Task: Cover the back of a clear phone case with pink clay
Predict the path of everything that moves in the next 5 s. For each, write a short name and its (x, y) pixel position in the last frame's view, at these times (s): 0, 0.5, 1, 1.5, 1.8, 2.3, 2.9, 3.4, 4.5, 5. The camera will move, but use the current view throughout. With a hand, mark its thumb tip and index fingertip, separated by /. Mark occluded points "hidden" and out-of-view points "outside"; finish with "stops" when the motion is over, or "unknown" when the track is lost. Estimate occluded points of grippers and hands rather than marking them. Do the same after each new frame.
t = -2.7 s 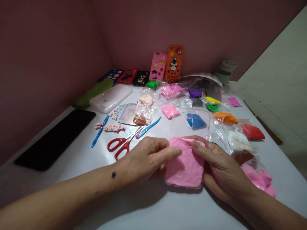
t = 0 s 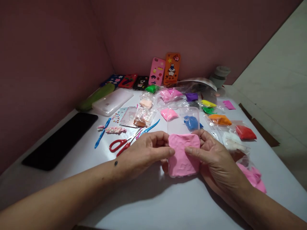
clear phone case with pink clay: (184, 142) (184, 142) (183, 145) (184, 146) (185, 146) (184, 147) (182, 150) (182, 151) (181, 157) (176, 153)
left hand: (178, 153)/(179, 150) (174, 156)/(180, 149) (176, 150)/(175, 148) (176, 147)/(175, 152) (175, 145)/(172, 155) (177, 151)/(174, 158) (175, 150)/(169, 154) (178, 152)/(172, 156) (182, 160)/(178, 155) (179, 149)/(172, 154)
right hand: (186, 146)/(193, 135) (186, 146)/(194, 136) (185, 148)/(191, 138) (185, 147)/(187, 140) (186, 144)/(187, 140) (184, 147)/(185, 142) (182, 150)/(182, 145) (181, 155)/(182, 150) (181, 150)/(187, 157) (177, 158)/(178, 156)

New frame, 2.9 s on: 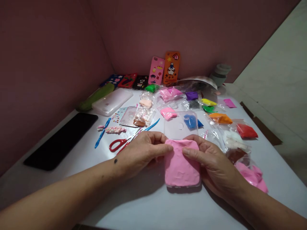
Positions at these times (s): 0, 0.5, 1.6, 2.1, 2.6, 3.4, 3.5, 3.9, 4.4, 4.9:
clear phone case with pink clay: (182, 149) (181, 150) (181, 157) (175, 152) (178, 152) (177, 156) (176, 155) (176, 153) (179, 156) (178, 155)
left hand: (174, 149)/(169, 153) (178, 151)/(172, 155) (182, 159)/(177, 154) (178, 148)/(172, 154) (182, 151)/(171, 157) (181, 156)/(174, 156) (179, 151)/(172, 155) (176, 146)/(171, 153) (177, 148)/(175, 159) (177, 149)/(169, 157)
right hand: (181, 149)/(181, 144) (180, 154)/(181, 149) (181, 149)/(186, 156) (176, 158)/(178, 155) (180, 156)/(185, 159) (180, 149)/(180, 156) (181, 149)/(179, 155) (182, 146)/(180, 152) (177, 156)/(183, 157) (181, 149)/(181, 152)

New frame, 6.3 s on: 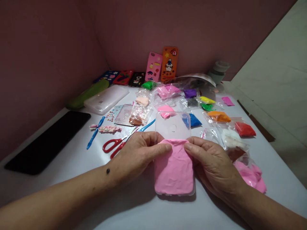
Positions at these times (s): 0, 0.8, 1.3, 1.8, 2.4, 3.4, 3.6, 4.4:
clear phone case with pink clay: (174, 153) (177, 154) (178, 153) (178, 153) (176, 156) (177, 156) (177, 155) (186, 148)
left hand: (172, 146)/(164, 155) (174, 147)/(166, 152) (168, 142)/(165, 157) (166, 143)/(164, 154) (169, 141)/(163, 154) (175, 151)/(171, 158) (172, 142)/(164, 158) (175, 155)/(168, 162)
right hand: (183, 144)/(183, 153) (182, 145)/(180, 148) (182, 143)/(181, 146) (182, 144)/(182, 146) (181, 146)/(179, 149) (176, 155)/(176, 154) (179, 148)/(174, 146) (181, 146)/(178, 141)

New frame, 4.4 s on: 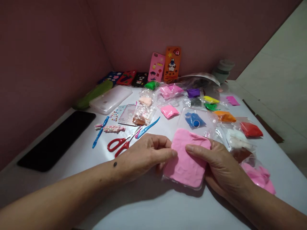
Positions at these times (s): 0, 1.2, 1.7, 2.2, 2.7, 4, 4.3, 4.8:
clear phone case with pink clay: (190, 148) (193, 145) (190, 145) (192, 147) (189, 137) stops
left hand: (178, 155)/(172, 162) (180, 160)/(179, 164) (182, 168)/(185, 154) (187, 171)/(187, 158) (187, 166)/(182, 152) (186, 164)/(180, 149) (178, 141)/(176, 149) (178, 147)/(177, 150)
right hand: (185, 145)/(181, 141) (188, 142)/(185, 139) (186, 145)/(183, 139) (188, 144)/(184, 139) (185, 151)/(180, 146) (183, 154)/(175, 143) (182, 154)/(176, 137) (181, 151)/(175, 137)

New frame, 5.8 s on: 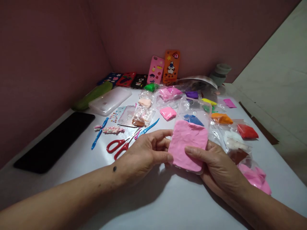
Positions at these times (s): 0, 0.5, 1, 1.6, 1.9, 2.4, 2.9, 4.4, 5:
left hand: (178, 162)/(184, 133) (176, 156)/(176, 155) (179, 162)/(176, 152) (180, 167)/(181, 143) (178, 164)/(181, 144) (181, 164)/(180, 141) (181, 166)/(178, 135) (181, 159)/(180, 152) (181, 167)/(182, 148)
right hand: (184, 147)/(181, 139) (186, 146)/(180, 134) (184, 146)/(180, 137) (183, 149)/(177, 136) (183, 147)/(178, 135) (181, 150)/(175, 136) (181, 149)/(176, 136) (183, 153)/(175, 141) (184, 150)/(177, 136)

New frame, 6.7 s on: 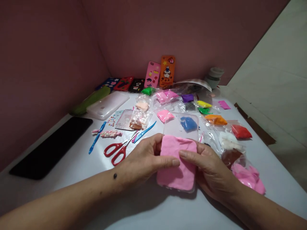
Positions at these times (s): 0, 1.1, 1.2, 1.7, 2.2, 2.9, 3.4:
clear phone case with pink clay: (178, 151) (173, 151) (172, 151) (170, 159) stops
left hand: (182, 163)/(176, 150) (177, 159)/(170, 151) (176, 159)/(170, 150) (178, 162)/(171, 165) (176, 164)/(170, 164) (174, 161)/(171, 162) (175, 164)/(168, 166)
right hand: (180, 153)/(175, 146) (186, 143)/(191, 153) (185, 145)/(188, 151) (176, 154)/(179, 157) (181, 145)/(184, 159) (174, 159)/(169, 160) (177, 151)/(178, 159)

